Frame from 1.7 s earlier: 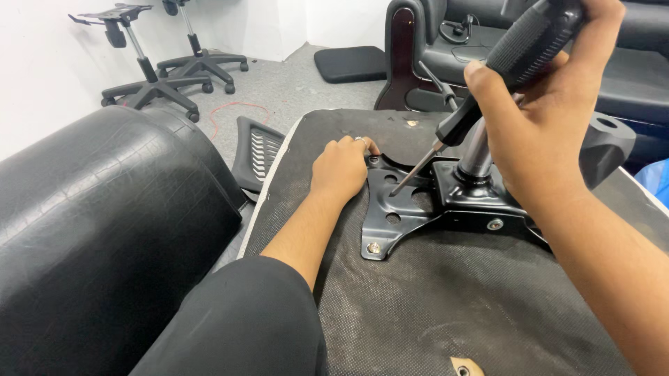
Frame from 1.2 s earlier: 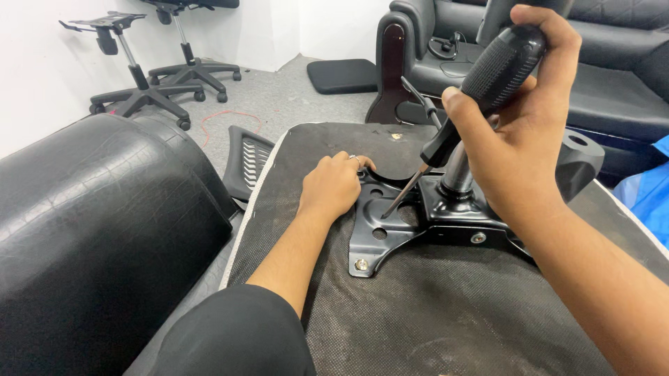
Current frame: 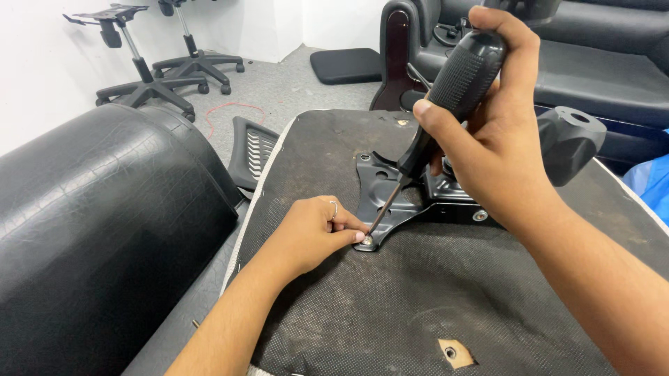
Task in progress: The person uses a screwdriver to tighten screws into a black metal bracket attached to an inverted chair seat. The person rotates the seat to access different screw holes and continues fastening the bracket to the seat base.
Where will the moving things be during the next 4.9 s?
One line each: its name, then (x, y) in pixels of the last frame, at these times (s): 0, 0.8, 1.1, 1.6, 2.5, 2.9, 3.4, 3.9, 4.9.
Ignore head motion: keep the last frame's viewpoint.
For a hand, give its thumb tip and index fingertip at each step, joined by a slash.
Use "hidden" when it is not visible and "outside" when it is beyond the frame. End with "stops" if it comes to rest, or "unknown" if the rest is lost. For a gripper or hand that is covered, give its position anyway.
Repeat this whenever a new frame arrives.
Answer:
black-handled screwdriver: (439, 120) (437, 121) (439, 121) (445, 126) (447, 130) (447, 129) (433, 125) (405, 128) (408, 125)
right hand: (422, 110)/(480, 16) (421, 117)/(472, 17) (430, 119)/(474, 28) (441, 123)/(477, 36) (443, 122)/(484, 41) (443, 124)/(482, 38) (432, 124)/(452, 45) (397, 124)/(407, 54) (409, 115)/(399, 52)

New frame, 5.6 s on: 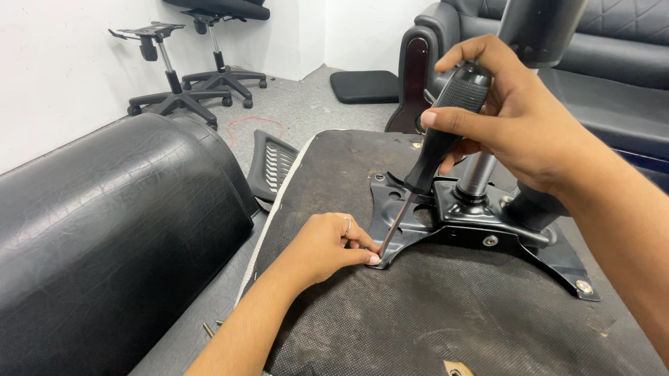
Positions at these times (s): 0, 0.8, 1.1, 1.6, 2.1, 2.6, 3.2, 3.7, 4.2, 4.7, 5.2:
black-handled screwdriver: (437, 143) (430, 146) (437, 142) (512, 168) (518, 170) (525, 168) (521, 173) (521, 172) (520, 169) (520, 168) (513, 162)
left hand: (374, 263)/(376, 249) (375, 264)/(375, 246) (376, 263)/(376, 246) (377, 263)/(375, 250) (382, 270)/(382, 248) (381, 248)/(380, 229) (381, 259)/(383, 246) (378, 260)/(367, 251) (375, 261)/(379, 252) (377, 258)/(370, 251) (380, 259)/(374, 251)
right hand: (430, 117)/(438, 71) (441, 122)/(428, 80) (462, 117)/(441, 79) (497, 94)/(550, 74) (488, 94)/(511, 87) (490, 98)/(510, 90) (492, 94)/(507, 93) (490, 98)/(510, 89) (490, 97)/(510, 88) (498, 94)/(530, 70) (501, 85)/(536, 73)

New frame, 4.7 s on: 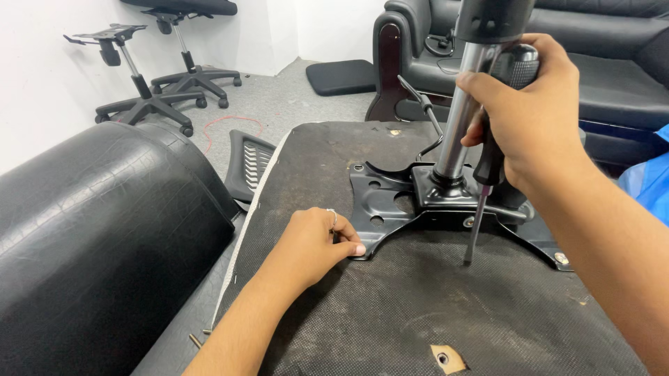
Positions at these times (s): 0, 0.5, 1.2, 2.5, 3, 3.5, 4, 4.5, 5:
black-handled screwdriver: (492, 149) (481, 144) (409, 84) (373, 92) (372, 99) (373, 96) (369, 88) (372, 86) (364, 83)
left hand: (361, 252)/(353, 245) (363, 252)/(356, 246) (342, 151)/(351, 138) (364, 164)/(361, 160) (357, 164)/(361, 156) (362, 167)/(363, 163) stops
right hand: (464, 75)/(494, 48) (462, 65)/(496, 50) (410, 29)/(431, 18) (357, 52)/(393, 34) (352, 62)/(383, 44) (356, 56)/(391, 36) (354, 44)/(379, 14) (370, 65)/(380, 10) (352, 72)/(362, 15)

